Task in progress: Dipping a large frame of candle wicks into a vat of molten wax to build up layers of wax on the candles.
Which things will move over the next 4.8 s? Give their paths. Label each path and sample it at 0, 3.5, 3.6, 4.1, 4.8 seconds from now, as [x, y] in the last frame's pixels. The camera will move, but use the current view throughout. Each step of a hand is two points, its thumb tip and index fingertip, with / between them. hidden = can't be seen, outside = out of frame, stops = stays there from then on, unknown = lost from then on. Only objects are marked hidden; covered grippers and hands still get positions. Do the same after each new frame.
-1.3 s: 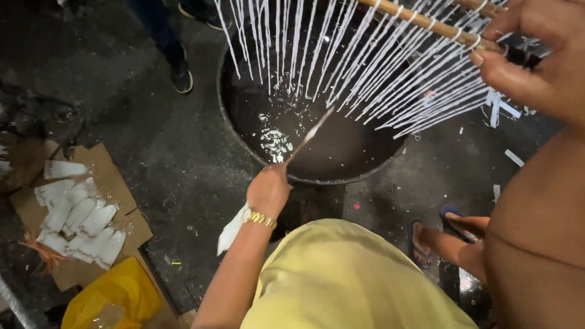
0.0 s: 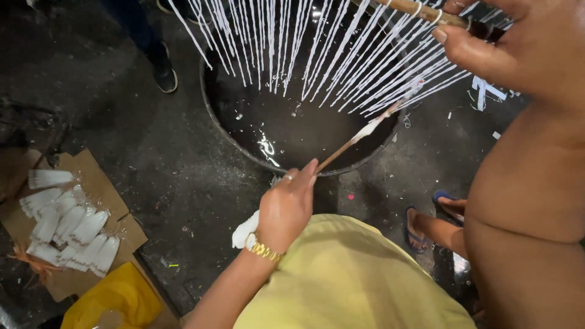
wax-coated wooden stick: [358, 136] [226, 121] [237, 134] [290, 137] [357, 154]
left hand: [311, 181]/[313, 162] [219, 163]/[219, 158] [228, 172]/[227, 172] [266, 187]/[264, 170] [310, 194]/[312, 177]

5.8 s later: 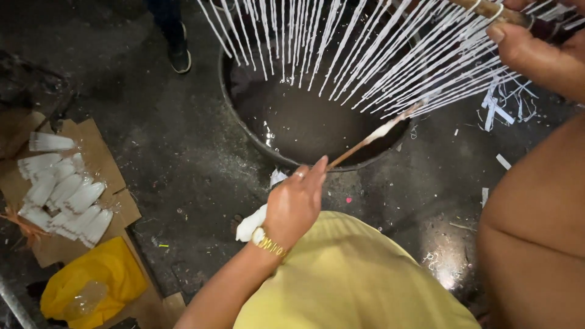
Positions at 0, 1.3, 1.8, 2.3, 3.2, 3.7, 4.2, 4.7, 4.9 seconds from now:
wax-coated wooden stick: [370, 139] [205, 279] outside outside outside outside outside outside outside
bunch of wooden rods with hanging wicks: [384, 41] hidden hidden outside outside outside outside outside outside
left hand: [321, 179]/[323, 159] [221, 321]/[220, 311] outside outside outside outside outside stops

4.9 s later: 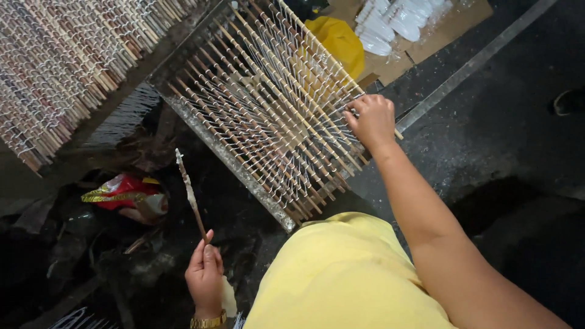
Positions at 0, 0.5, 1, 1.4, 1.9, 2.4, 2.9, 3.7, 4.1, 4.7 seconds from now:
wax-coated wooden stick: [191, 196] [191, 189] [201, 193] [200, 200] [196, 199] [200, 195] [208, 185] [262, 138] [379, 39] outside
bunch of wooden rods with hanging wicks: [309, 80] [313, 88] [315, 87] [314, 89] [315, 87] [317, 84] [322, 89] [308, 73] stops
left hand: [208, 248]/[210, 232] [211, 240]/[211, 224] [220, 245]/[219, 229] [220, 253]/[219, 235] [216, 252]/[216, 234] [219, 247]/[218, 230] [223, 239]/[223, 222] [275, 197]/[276, 177] [394, 96]/[392, 85] [481, 21]/[466, 22]
right hand: [345, 113]/[350, 107] [386, 143]/[392, 140] [375, 146]/[369, 131] [373, 143]/[367, 130] [370, 141]/[366, 128] [387, 131]/[379, 118] [389, 142]/[393, 139] [430, 107]/[426, 100] outside outside

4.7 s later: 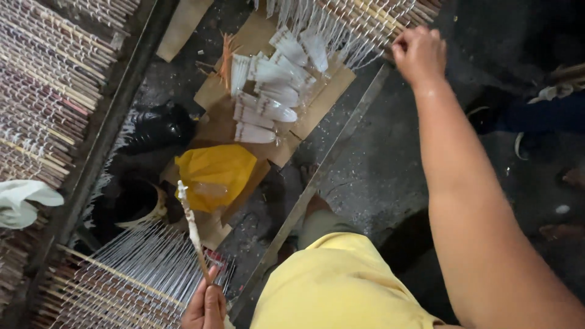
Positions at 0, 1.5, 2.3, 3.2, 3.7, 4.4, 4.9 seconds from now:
wax-coated wooden stick: [194, 233] [201, 237] [64, 319] outside outside outside outside
bunch of wooden rods with hanging wicks: [352, 20] [345, 16] [315, 148] outside outside outside outside
left hand: [211, 287]/[214, 269] [220, 285]/[220, 271] outside outside outside outside outside
right hand: [397, 45]/[397, 44] [340, 49]/[345, 50] [369, 209]/[372, 193] outside outside outside outside

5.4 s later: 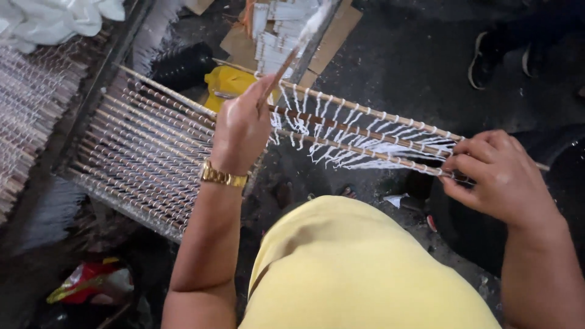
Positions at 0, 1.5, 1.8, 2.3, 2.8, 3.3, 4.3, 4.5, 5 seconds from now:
wax-coated wooden stick: [297, 48] [366, 145] [409, 124] [330, 149] [324, 60] [381, 87] [343, 141] [320, 180] [345, 191]
bunch of wooden rods with hanging wicks: [361, 133] [412, 54] [419, 47] [453, 66] [462, 99] [472, 148] outside outside [583, 221]
left hand: [262, 100]/[271, 75] [316, 170]/[328, 156] [349, 160]/[358, 137] [298, 165]/[297, 172] [281, 112]/[282, 96] [323, 114]/[327, 99] [318, 165]/[311, 168] [302, 201]/[293, 211] [329, 206]/[319, 213]
right hand: [447, 177]/[449, 169] [473, 104]/[480, 95] [484, 92]/[494, 84] [522, 102]/[540, 94] [528, 166]/[539, 163] [521, 238]/[530, 241] unknown

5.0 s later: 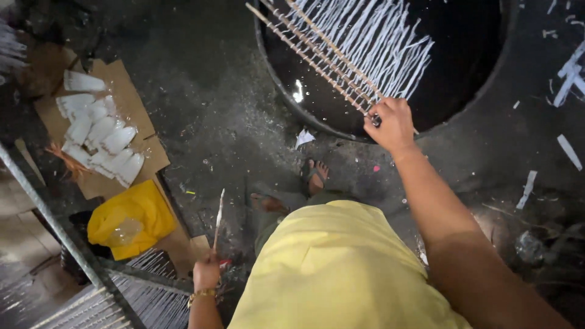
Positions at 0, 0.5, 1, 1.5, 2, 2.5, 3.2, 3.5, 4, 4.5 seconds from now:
wax-coated wooden stick: [218, 222] [228, 226] [233, 217] [231, 221] [234, 217] [233, 219] [216, 195] [281, 111] [397, 45] [375, 72]
bunch of wooden rods with hanging wicks: [352, 53] [369, 33] [366, 29] [357, 29] [358, 29] [357, 28] [362, 29] outside outside outside
left hand: [214, 251]/[219, 258] [223, 254]/[229, 256] [225, 245]/[232, 253] [224, 250]/[230, 256] [227, 243]/[231, 246] [226, 246]/[230, 249] [210, 227]/[218, 229] [250, 153]/[260, 144] [338, 100]/[346, 78] [338, 109]/[342, 100]
right hand: [368, 118]/[371, 115] [412, 78]/[415, 76] [411, 78]/[414, 75] [402, 88]/[405, 83] [397, 91]/[400, 86] [399, 90]/[402, 86] [411, 79]/[413, 78] [498, 33]/[499, 27] outside outside

